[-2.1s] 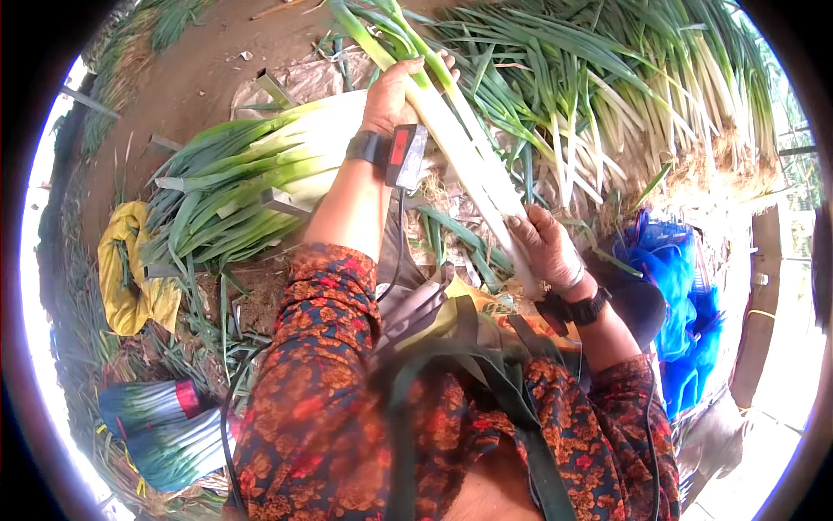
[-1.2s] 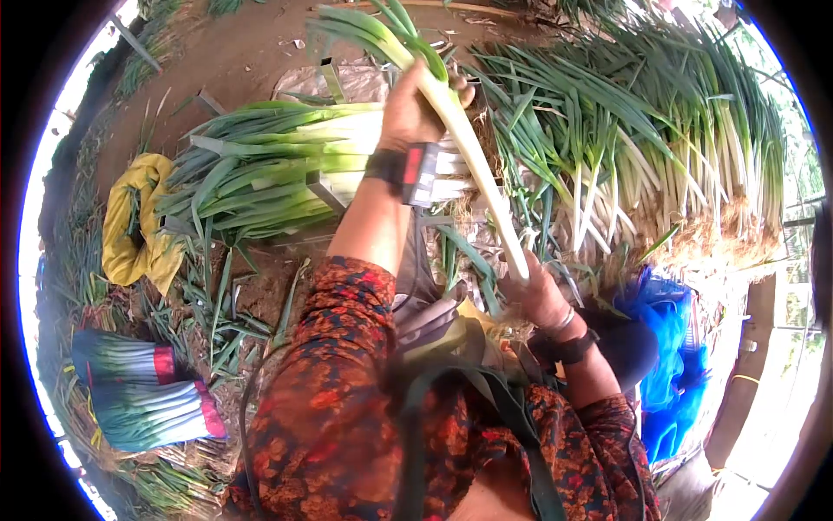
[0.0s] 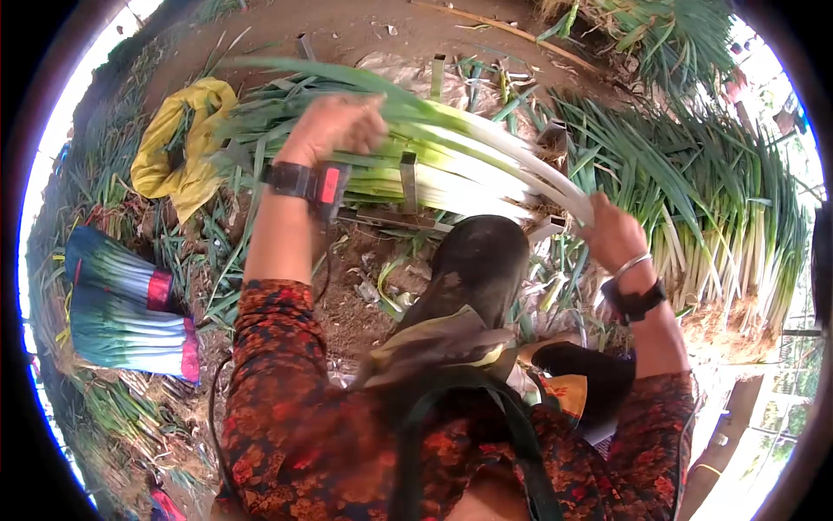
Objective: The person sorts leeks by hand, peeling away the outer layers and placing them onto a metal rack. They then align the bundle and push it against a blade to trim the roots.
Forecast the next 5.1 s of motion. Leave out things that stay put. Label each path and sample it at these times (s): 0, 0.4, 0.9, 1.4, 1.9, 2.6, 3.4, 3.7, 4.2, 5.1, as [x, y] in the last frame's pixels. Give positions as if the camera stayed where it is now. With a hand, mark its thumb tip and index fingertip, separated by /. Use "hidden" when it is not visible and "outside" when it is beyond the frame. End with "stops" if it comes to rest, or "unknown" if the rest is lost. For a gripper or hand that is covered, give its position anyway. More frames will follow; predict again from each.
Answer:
bunch of leeks: [456, 125] [490, 134] [418, 92] [434, 114] [442, 116] [441, 119] [445, 119] [439, 110] stops
pair of leeks: hidden hidden hidden hidden hidden hidden [622, 235] [622, 235] [615, 251] [616, 222]
left hand: [384, 103]/[379, 120] [448, 147]/[469, 116] [382, 73]/[404, 57] [419, 94]/[423, 92] [419, 107]/[425, 102] [427, 102]/[434, 91] [430, 109]/[430, 105] [480, 99]/[490, 88] [613, 246]/[615, 243] [631, 230]/[622, 244]
right hand: [589, 227]/[598, 205] [633, 221]/[631, 186] [514, 147]/[520, 133] [531, 133]/[530, 129] [520, 142]/[522, 139] [516, 136]/[517, 126] [513, 138]/[514, 137] [549, 137]/[549, 131] [597, 296]/[599, 302] [611, 268]/[604, 269]

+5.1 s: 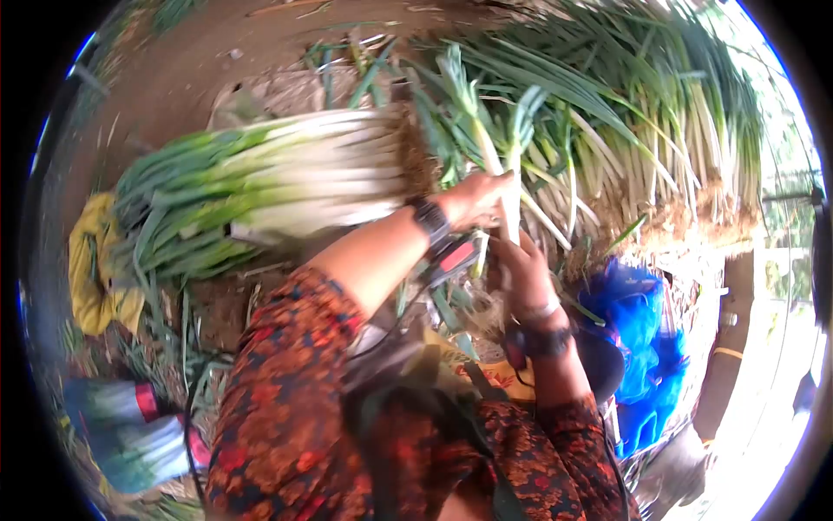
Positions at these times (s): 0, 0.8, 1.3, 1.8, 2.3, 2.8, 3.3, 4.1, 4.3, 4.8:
pair of leeks: [501, 169] [259, 129] [257, 135] [276, 128] [339, 110] stops
bunch of leeks with a bent leaf: hidden hidden hidden hidden [555, 179] [539, 178] [527, 189] [486, 204] [468, 185] [404, 220]
left hand: [517, 177]/[517, 194] [188, 117]/[221, 96] [224, 157]/[221, 128] [244, 150]/[242, 144] [367, 109]/[373, 84] [497, 215]/[498, 204] [500, 207]/[499, 198] [493, 159]/[503, 175] [466, 129]/[485, 142] [407, 117]/[426, 127]
right hand: [499, 241]/[493, 243] [369, 234]/[372, 203] [371, 123]/[369, 112] [368, 124]/[374, 120] [423, 113]/[424, 97] [566, 198]/[579, 188] [546, 204]/[550, 207] [495, 279]/[504, 271] [502, 291]/[489, 280] [478, 356]/[467, 349]

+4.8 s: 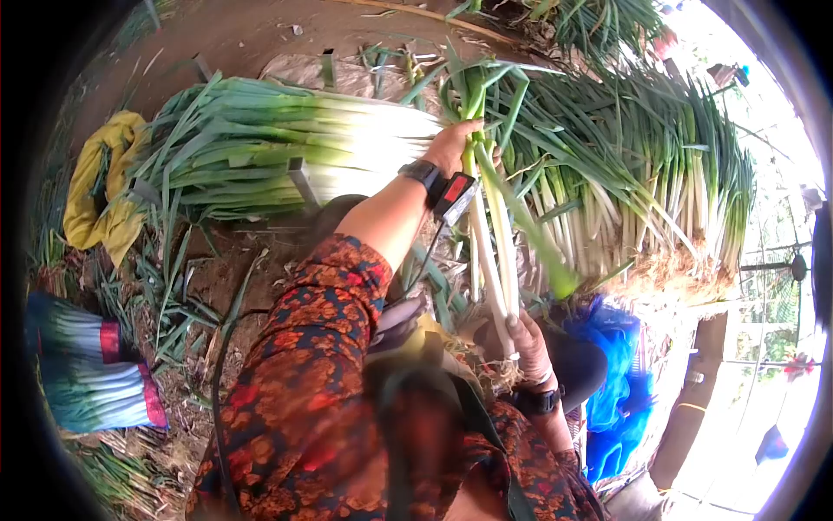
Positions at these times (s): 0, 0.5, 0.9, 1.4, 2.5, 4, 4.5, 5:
bunch of leeks with a bent leaf: [484, 189] [382, 94] [319, 120] [335, 120] [335, 117] [328, 123] stops
left hand: [480, 123]/[491, 136] [318, 10]/[324, 8] [290, 121]/[279, 113] [307, 131]/[309, 117] [306, 130]/[308, 99] [165, 107]/[143, 122] [224, 118]/[221, 111] [264, 135]/[255, 136]
right hand: [511, 319]/[495, 318] [454, 199]/[474, 158] [423, 145]/[416, 124] [382, 123]/[384, 114] [432, 115]/[435, 116] [385, 146]/[407, 116] unknown

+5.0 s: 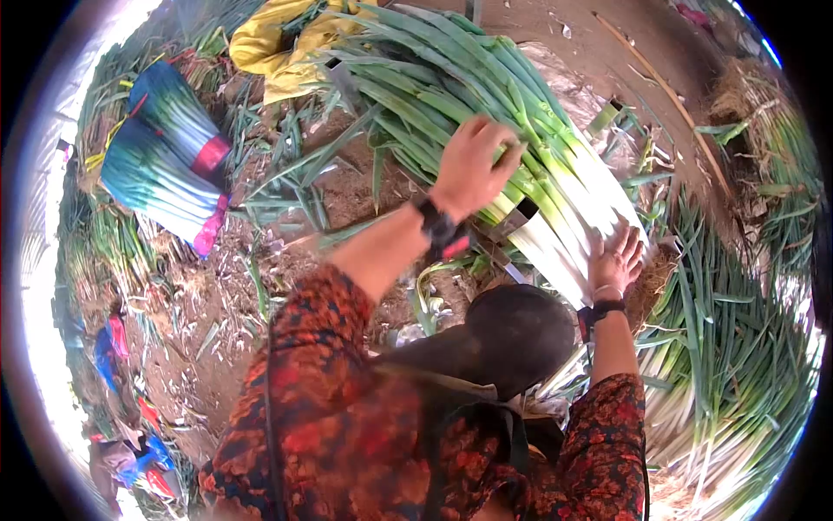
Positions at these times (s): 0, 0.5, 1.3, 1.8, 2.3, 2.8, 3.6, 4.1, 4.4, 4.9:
single leek: hidden hidden hidden hidden hidden [613, 370] [587, 327] [641, 327] [655, 374] [685, 283]
left hand: [520, 151]/[510, 141] [398, 74]/[388, 79] [378, 176]/[377, 173] [395, 111]/[389, 110] [442, 130]/[426, 100] [490, 114]/[483, 81] [680, 334]/[678, 328] [659, 355]/[643, 358] [686, 337]/[678, 354] [739, 237]/[727, 248]
right hand: [595, 233]/[631, 225] [595, 234]/[631, 224] [596, 234]/[632, 225] [595, 235]/[632, 227] [598, 233]/[631, 225] [595, 250]/[610, 234] [552, 378]/[554, 382] [617, 377]/[614, 379] [585, 475]/[579, 460] [589, 421]/[602, 410]

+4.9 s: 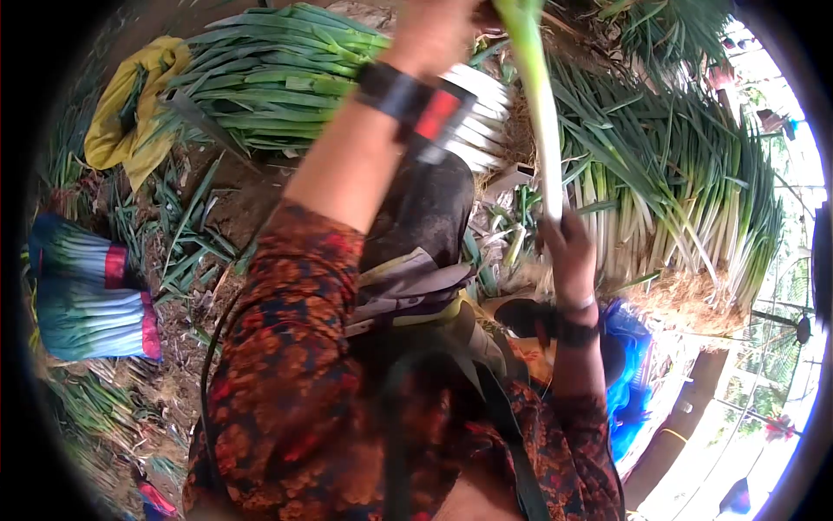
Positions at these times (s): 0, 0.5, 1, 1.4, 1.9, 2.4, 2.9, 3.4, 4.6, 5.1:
single leek: [534, 72] [371, 129] [366, 134] [354, 133] [363, 138] [363, 138] hidden hidden hidden hidden
left hand: outside [340, 99]/[340, 102] [309, 107]/[313, 112] [226, 86]/[221, 101] [215, 36]/[203, 43] [264, 60]/[263, 63] [331, 2]/outside [585, 149]/[581, 142] [591, 159]/[589, 156] [596, 160]/[596, 154]
right hand: [539, 226]/[544, 211] [486, 150]/[493, 142] [479, 159]/[495, 146] [476, 162]/[498, 142] [478, 163]/[497, 141] [477, 166]/[482, 152] [475, 170]/[492, 139] [420, 314]/[420, 316] [594, 228]/[603, 233] [562, 218]/[562, 225]

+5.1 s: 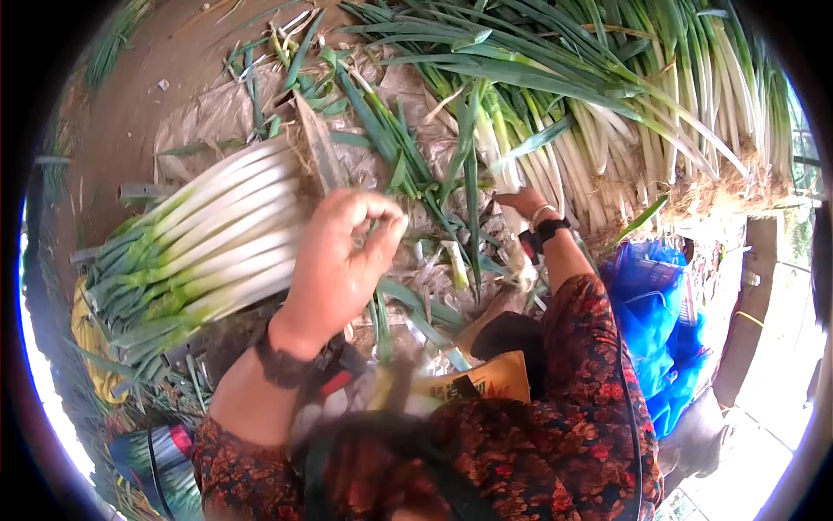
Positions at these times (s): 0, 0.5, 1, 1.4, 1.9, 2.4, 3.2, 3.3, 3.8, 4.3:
thick leek: [501, 154] [430, 261] [448, 282] [430, 317] [388, 352] [378, 362] [399, 306] [417, 318] [399, 346] [336, 376]
thin leek: hidden hidden [478, 436] outside stops
left hand: [399, 227]/[393, 216] [391, 205]/[404, 218] [378, 193]/[393, 209] [392, 236]/[398, 237] [282, 248]/[311, 234] [295, 304]/[327, 272] [357, 264]/[346, 227] [363, 304]/[355, 270] [324, 289]/[352, 274] [228, 318]/[274, 291]
right hand: [495, 200]/[505, 198] [447, 341]/[427, 329] [485, 416]/[493, 411] [405, 352]/[399, 323] [396, 418]/[390, 358] [430, 349]/[423, 357] [412, 345]/[426, 340] [427, 331]/[432, 336] [420, 399]/[425, 392] [403, 343]/[394, 334]

